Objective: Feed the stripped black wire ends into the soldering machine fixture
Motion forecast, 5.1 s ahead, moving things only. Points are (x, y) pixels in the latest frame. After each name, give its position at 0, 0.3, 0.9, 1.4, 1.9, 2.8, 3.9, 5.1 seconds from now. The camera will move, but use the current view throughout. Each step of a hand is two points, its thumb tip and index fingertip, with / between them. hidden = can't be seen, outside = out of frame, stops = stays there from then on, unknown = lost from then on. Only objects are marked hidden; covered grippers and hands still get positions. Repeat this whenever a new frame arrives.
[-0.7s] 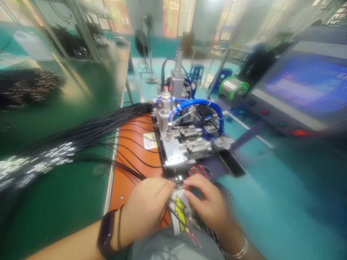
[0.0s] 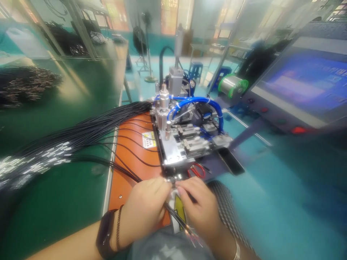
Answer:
small bunch of black cables with stripped ends: (137, 178) (137, 177) (141, 170) (141, 170) (141, 172) (142, 174) (138, 185) (137, 184)
left hand: (163, 192)/(167, 198) (167, 192)/(167, 196) (167, 184)/(175, 176) (166, 184)/(175, 176) (167, 186)/(181, 177) (167, 188)/(173, 186) (157, 202)/(168, 181) (168, 199)/(174, 197)
right hand: (181, 188)/(175, 190) (179, 187)/(176, 194) (184, 177)/(184, 181) (184, 176)/(185, 179) (184, 174)/(185, 177) (183, 171)/(180, 173) (186, 176)/(182, 179) (186, 187)/(185, 187)

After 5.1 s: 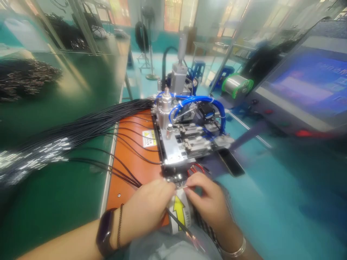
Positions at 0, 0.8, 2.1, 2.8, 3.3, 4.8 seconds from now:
small bunch of black cables with stripped ends: (136, 183) (138, 182) (140, 171) (140, 172) (141, 172) (135, 181)
left hand: (167, 199)/(173, 198) (164, 201)/(171, 198) (166, 184)/(181, 177) (168, 186)/(181, 177) (169, 186)/(178, 180) (154, 202)/(166, 182)
right hand: (186, 187)/(185, 187) (181, 189)/(175, 193) (185, 176)/(185, 181) (185, 173)/(184, 176) (183, 174)/(179, 172) (181, 249)/(179, 250)

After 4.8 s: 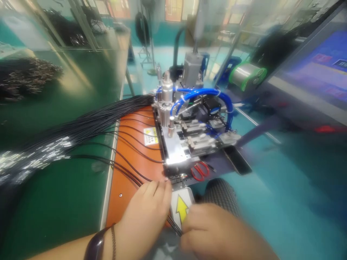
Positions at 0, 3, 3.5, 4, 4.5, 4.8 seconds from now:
small bunch of black cables with stripped ends: (137, 181) hidden hidden (127, 169) (139, 178) (140, 179)
large bundle of black cables with white labels: (76, 132) (75, 140) (88, 141) (69, 140) (75, 130) (75, 130)
right hand: (185, 255)/(182, 255) (85, 92)/(112, 93) (109, 100)/(121, 95) (62, 114)/(73, 112) (204, 181)/(201, 175) (196, 188)/(190, 187)

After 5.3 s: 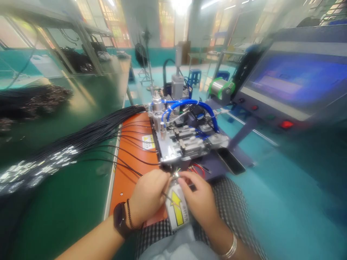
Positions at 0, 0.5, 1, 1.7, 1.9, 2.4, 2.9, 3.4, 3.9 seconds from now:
small bunch of black cables with stripped ends: (137, 174) (137, 175) (139, 175) (142, 169) (141, 169) (141, 170) (142, 172) stops
left hand: (168, 180)/(166, 186) (165, 183)/(167, 189) (170, 181)/(168, 185) (161, 179)/(175, 176) (163, 180)/(175, 177) (166, 181)/(176, 176) (166, 183)/(177, 174) (166, 183)/(173, 176) (164, 185)/(171, 182)
right hand: (181, 180)/(177, 177) (174, 177)/(173, 185) (177, 175)/(175, 177) (182, 175)/(181, 180) (182, 176)/(183, 181) (181, 173)/(181, 175) (182, 173)/(182, 175) (181, 172)/(176, 169) (179, 170)/(180, 175)

